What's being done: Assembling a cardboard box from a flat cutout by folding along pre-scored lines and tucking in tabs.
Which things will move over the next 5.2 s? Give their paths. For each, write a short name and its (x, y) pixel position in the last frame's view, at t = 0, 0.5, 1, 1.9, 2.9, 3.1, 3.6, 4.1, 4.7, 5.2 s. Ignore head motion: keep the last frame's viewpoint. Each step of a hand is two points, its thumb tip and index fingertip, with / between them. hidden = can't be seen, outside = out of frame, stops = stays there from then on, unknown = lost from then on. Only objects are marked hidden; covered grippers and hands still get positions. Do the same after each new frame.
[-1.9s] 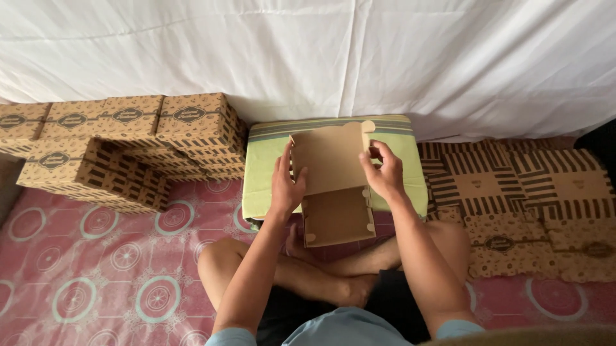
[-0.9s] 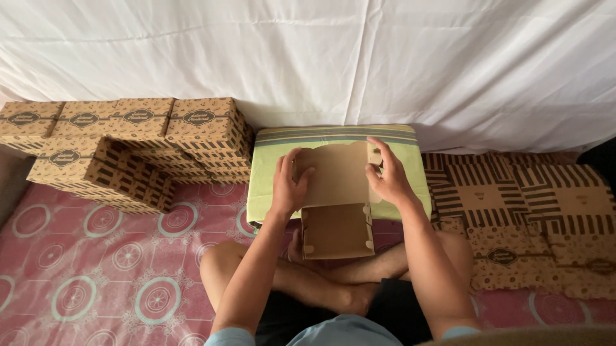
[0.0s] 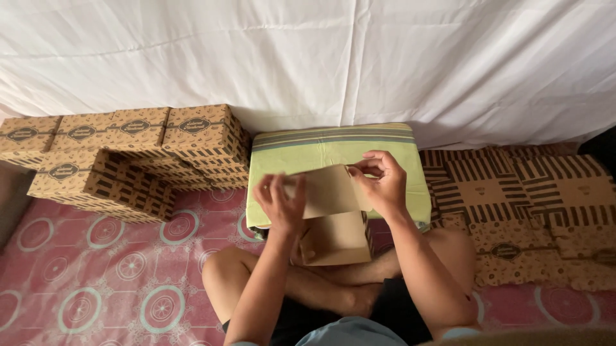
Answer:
printed brown cardboard box with lid: (333, 211) (333, 214) (332, 222) (336, 221) (338, 220) (339, 225) (339, 227) (337, 200) (347, 189) (349, 198)
left hand: (304, 174)/(284, 172) (327, 180)/(326, 175) (331, 186)/(330, 179) (340, 195)/(333, 189) (333, 179)/(339, 185) (345, 188)/(340, 183) (332, 188)/(335, 184) (322, 195)/(308, 181) (304, 177)/(297, 167) (317, 186)/(316, 179)
right hand: (351, 171)/(365, 155) (339, 176)/(354, 163) (341, 183)/(358, 166) (338, 188)/(359, 173) (336, 193)/(334, 176) (334, 194)/(333, 178) (334, 198)/(331, 187) (369, 163)/(371, 156) (372, 149)/(386, 139) (320, 182)/(325, 181)

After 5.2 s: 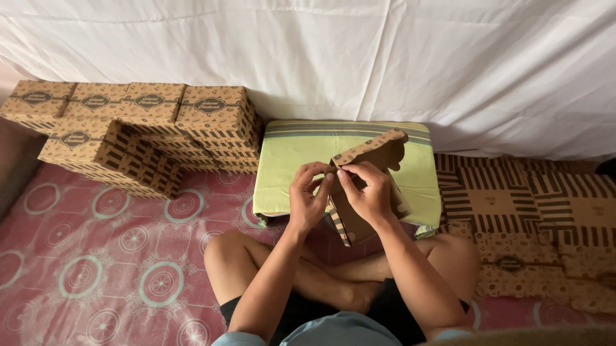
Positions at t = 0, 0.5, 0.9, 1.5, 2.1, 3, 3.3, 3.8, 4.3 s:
printed brown cardboard box with lid: (364, 190) (361, 195) (363, 196) (367, 193) (366, 194) (366, 194) (367, 193) (355, 195) (351, 189)
left hand: (332, 175)/(332, 168) (333, 178)/(333, 175) (334, 180)/(335, 179) (333, 178)/(334, 179) (341, 180)/(331, 160) (339, 177)/(332, 167) (336, 177)/(328, 167) (333, 194)/(323, 162) (324, 190)/(301, 150)
right hand: (336, 172)/(342, 171) (340, 176)/(339, 176) (341, 178)/(345, 178) (337, 179)/(340, 180) (340, 178)/(338, 179) (337, 179)/(339, 177) (333, 183)/(334, 183) (351, 191)/(347, 184) (390, 161)/(385, 158)

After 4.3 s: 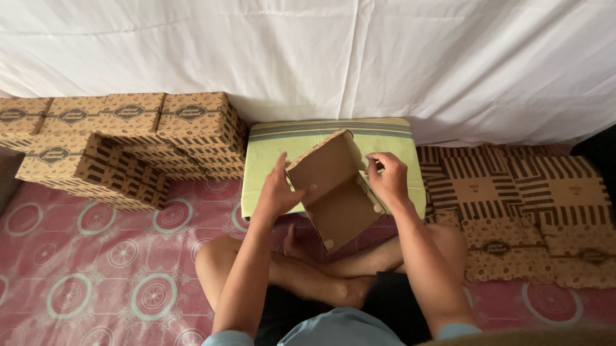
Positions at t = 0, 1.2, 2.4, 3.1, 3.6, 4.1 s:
printed brown cardboard box with lid: (336, 189) (335, 189) (325, 180) (325, 177) (322, 178) (274, 218)
left hand: (308, 193)/(283, 154) (296, 198)/(300, 168) (320, 209)/(305, 180) (341, 207)/(337, 188) (303, 197)/(290, 189) (278, 239)/(272, 233)
right hand: (372, 159)/(367, 157) (378, 179)/(364, 165) (355, 204)/(359, 177) (356, 198)/(361, 184) (347, 195)/(352, 189) (295, 245)/(306, 216)

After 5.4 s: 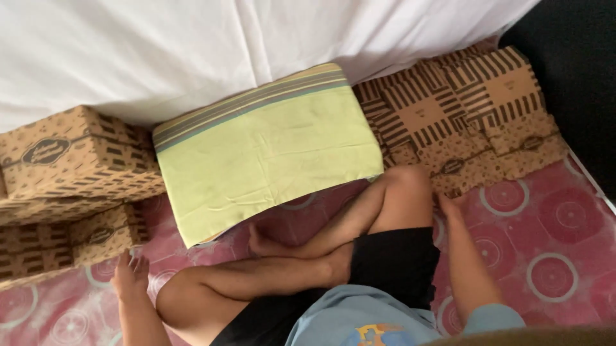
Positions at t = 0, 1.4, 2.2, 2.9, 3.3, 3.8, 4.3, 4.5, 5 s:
flat printed cardboard box cutout: (433, 133) (444, 134) (380, 128) (316, 161) (275, 169) (274, 158) (280, 151) (280, 152) (280, 145)
left hand: (121, 249)/(127, 253) (156, 269)/(148, 269) (221, 233)/(208, 203) (241, 198)/(228, 170) (203, 205)/(217, 219) (255, 232)/(220, 224) (256, 195)/(244, 186) (256, 198)/(259, 189) (331, 202)/(312, 173)
right hand: (437, 190)/(435, 193) (463, 177)/(464, 177) (527, 56)/(536, 43) (331, 81)/(328, 65) (298, 244)/(275, 198) (327, 205)/(329, 202) (295, 208)/(286, 183) (285, 223)/(270, 193) (329, 190)/(333, 158)

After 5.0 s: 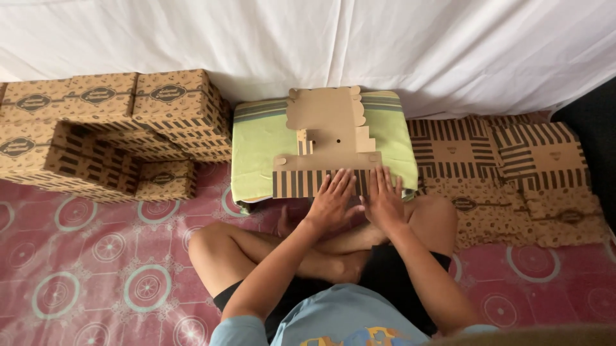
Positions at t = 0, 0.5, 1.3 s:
left hand: (361, 207)/(350, 177) (305, 206)/(295, 177) (292, 195)/(278, 187)
right hand: (361, 199)/(372, 171) (325, 209)/(328, 172) (376, 206)/(373, 201)

